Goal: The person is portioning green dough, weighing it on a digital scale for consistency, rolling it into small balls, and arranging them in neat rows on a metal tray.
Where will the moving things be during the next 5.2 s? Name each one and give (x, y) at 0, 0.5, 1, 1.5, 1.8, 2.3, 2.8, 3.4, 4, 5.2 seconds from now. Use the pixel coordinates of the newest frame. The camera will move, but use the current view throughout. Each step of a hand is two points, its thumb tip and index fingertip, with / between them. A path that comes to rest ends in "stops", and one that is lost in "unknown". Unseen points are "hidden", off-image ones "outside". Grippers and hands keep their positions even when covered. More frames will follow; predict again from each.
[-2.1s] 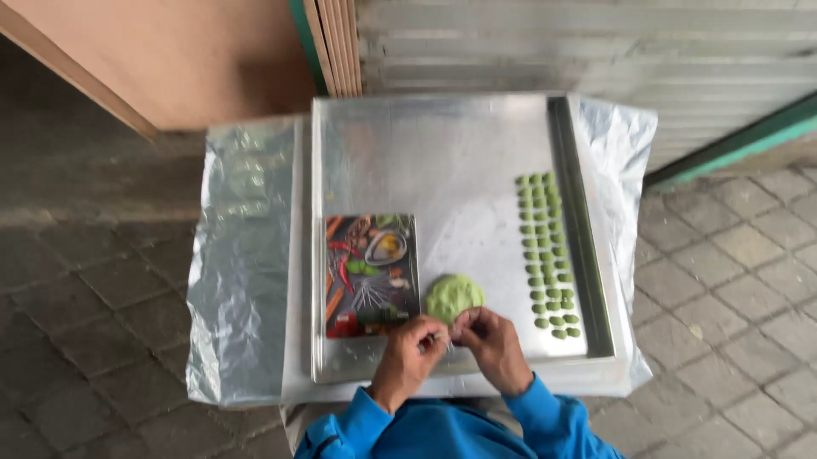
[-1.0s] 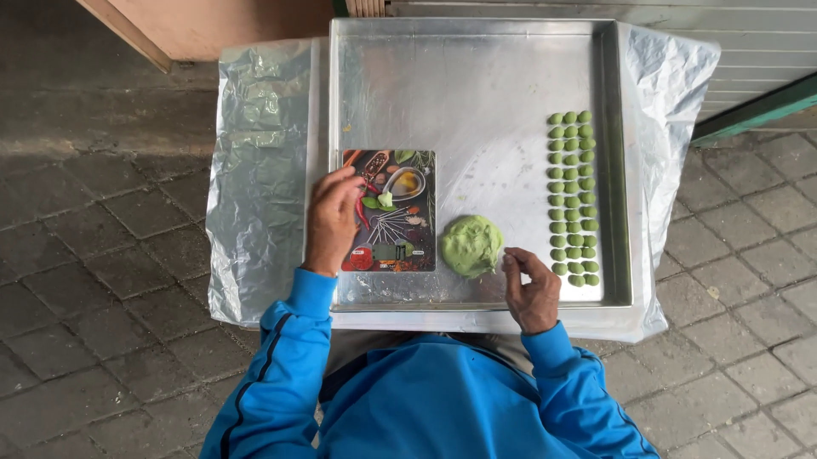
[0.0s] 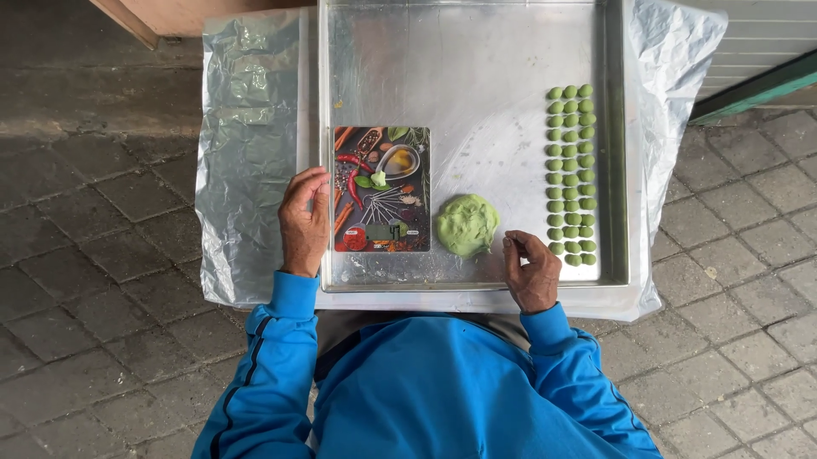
small green dough piece: (379, 179) (379, 179) (379, 179) (379, 179) (379, 179) (381, 176) (382, 174) (378, 178) (379, 197) (379, 190)
tiny pinch of green dough: hidden hidden hidden (477, 264) (454, 260) hidden hidden hidden hidden hidden
left hand: (323, 184)/(330, 176) (331, 189)/(339, 181) (351, 197)/(359, 190) (460, 267)/(467, 249) (445, 258)/(450, 255) (382, 179)/(376, 173) (379, 179)/(379, 175) (373, 176)/(374, 175) (344, 183)/(362, 165) (380, 196)/(376, 183)
right hand: (509, 238)/(509, 235) (501, 247)/(501, 242) (492, 253)/(494, 245) (483, 261)/(480, 254) (457, 256)/(467, 256) (478, 251)/(478, 258) (480, 249)/(479, 257) (497, 247)/(496, 253) stops

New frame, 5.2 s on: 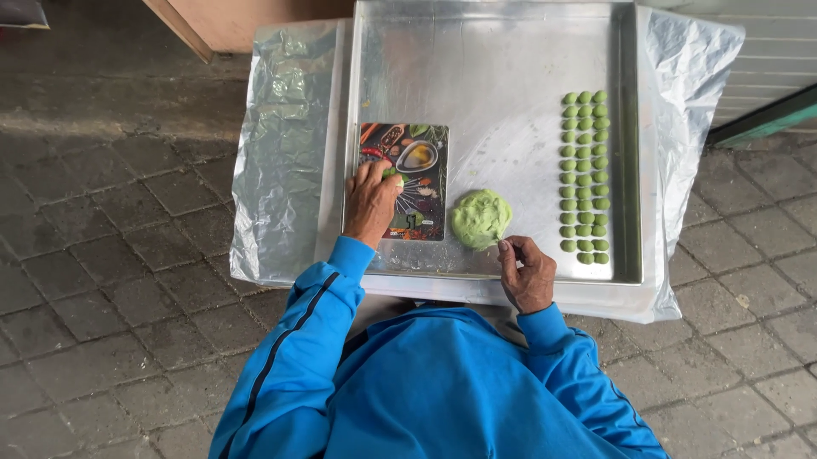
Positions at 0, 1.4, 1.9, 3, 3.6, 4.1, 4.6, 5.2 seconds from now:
small green dough piece: (398, 182) (450, 276) (449, 263) (441, 251) (447, 257) (436, 265) (439, 246) (438, 241)
left hand: (400, 188)/(397, 177) (450, 282)/(452, 277) (443, 260)/(449, 258) (430, 245)/(437, 254) (434, 244)/(444, 254) (430, 258)/(438, 266) (436, 247)/(443, 253) (440, 242)/(435, 237)
right hand: (505, 240)/(505, 244) (456, 271)/(462, 259) (454, 258)/(453, 260) (434, 258)/(441, 254) (446, 262)/(444, 253) (441, 266)/(429, 252) (444, 246)/(434, 244) (439, 254)/(435, 235)

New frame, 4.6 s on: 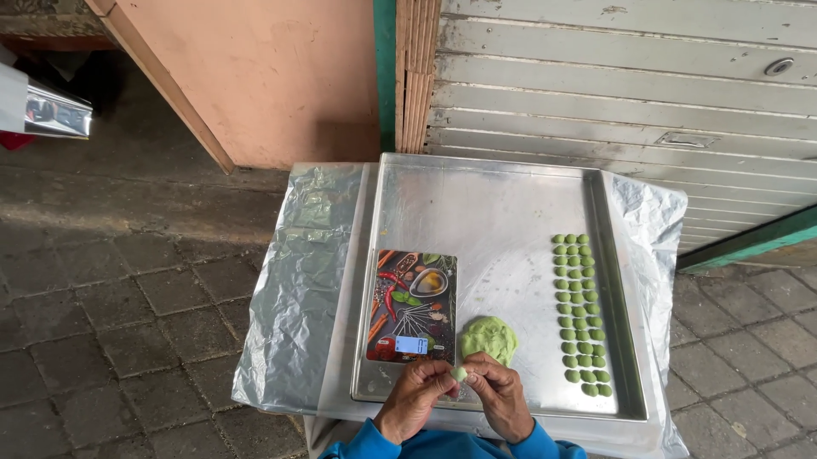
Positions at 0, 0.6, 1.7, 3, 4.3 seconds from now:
left hand: (456, 374)/(461, 380) (461, 369)/(454, 363) (460, 366)/(464, 362) (441, 371)/(444, 369) (463, 370)/(467, 374)
right hand: (465, 374)/(455, 371) (457, 380)/(451, 359) (474, 365)/(464, 354) (456, 383)/(444, 364) (472, 370)/(462, 357)

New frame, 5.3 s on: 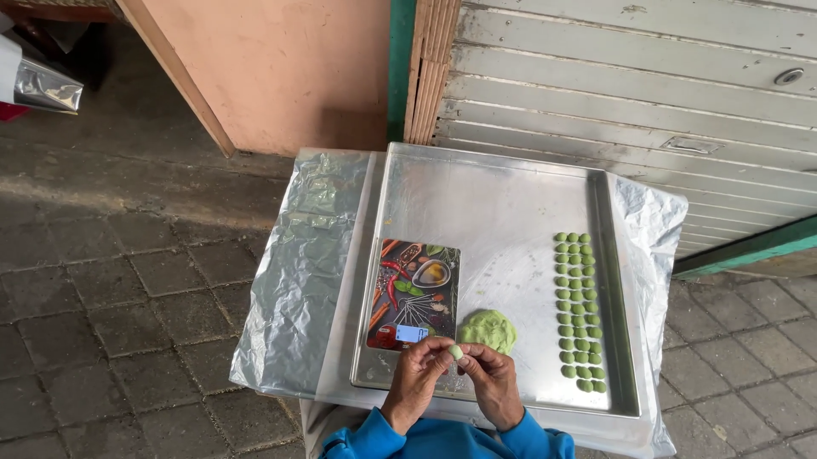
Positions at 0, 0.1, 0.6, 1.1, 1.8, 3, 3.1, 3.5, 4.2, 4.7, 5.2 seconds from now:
small green dough piece: (456, 352) (457, 353) (458, 353) (466, 365) (462, 356) (456, 362) (453, 368) (455, 359) (459, 359) (468, 356) hidden
left hand: (452, 353)/(454, 343) (451, 353)/(458, 353) (455, 355)/(463, 352) (459, 358)/(464, 365) (464, 356)/(460, 362) (449, 360)/(458, 364) (448, 363)/(457, 373) (452, 364)/(457, 358) (455, 359)/(457, 356) (462, 353)/(468, 361) (464, 355)/(472, 332)
right hand: (459, 358)/(454, 350) (459, 359)/(457, 355) (462, 360)/(458, 354) (469, 370)/(463, 362) (468, 363)/(455, 356) (461, 363)/(451, 357) (458, 369)/(448, 360) (458, 363)/(453, 363) (459, 364)/(453, 361) (470, 364)/(465, 353) (480, 356)/(473, 333)

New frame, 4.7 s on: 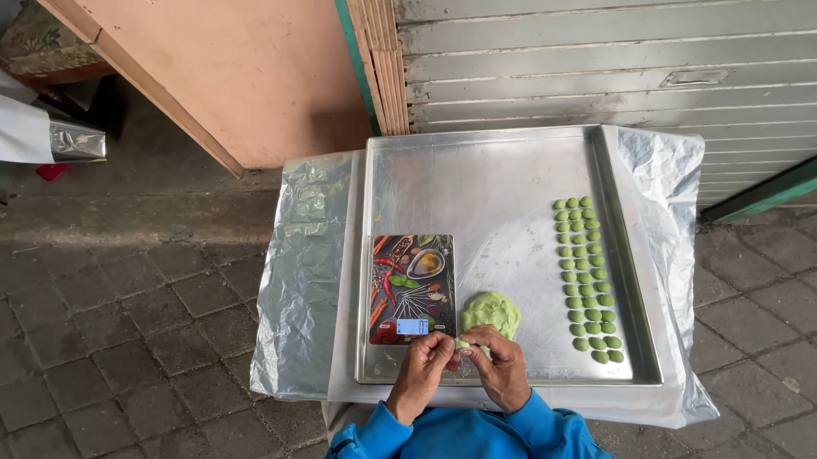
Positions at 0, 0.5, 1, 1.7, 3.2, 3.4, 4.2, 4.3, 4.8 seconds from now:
left hand: (453, 342)/(463, 349) (457, 344)/(466, 319) (414, 326)/(445, 287) (411, 335)/(433, 284) (409, 324)/(431, 273) (412, 370)/(411, 317) (402, 339)/(442, 287) (406, 332)/(435, 281) (432, 330)/(456, 283)
right hand: (464, 352)/(460, 341) (473, 343)/(464, 321) (436, 374)/(436, 317) (424, 390)/(417, 318) (424, 381)/(422, 321) (431, 366)/(424, 309) (439, 357)/(446, 302) (429, 375)/(434, 314) (453, 368)/(456, 308)

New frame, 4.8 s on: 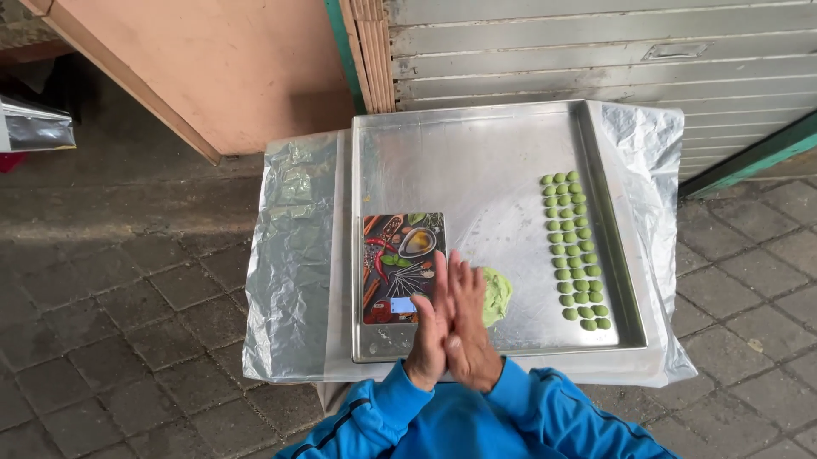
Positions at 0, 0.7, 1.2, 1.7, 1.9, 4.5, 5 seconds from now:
left hand: (429, 303)/(449, 258) (455, 316)/(462, 279) (455, 324)/(459, 292) (425, 343)/(428, 293) (401, 302)/(429, 259) (404, 301)/(433, 259) (442, 326)/(477, 278)
right hand: (451, 339)/(452, 280) (455, 355)/(443, 292) (429, 355)/(417, 294) (433, 323)/(435, 269) (437, 322)/(439, 266) (440, 335)/(438, 278) (444, 336)/(442, 275)

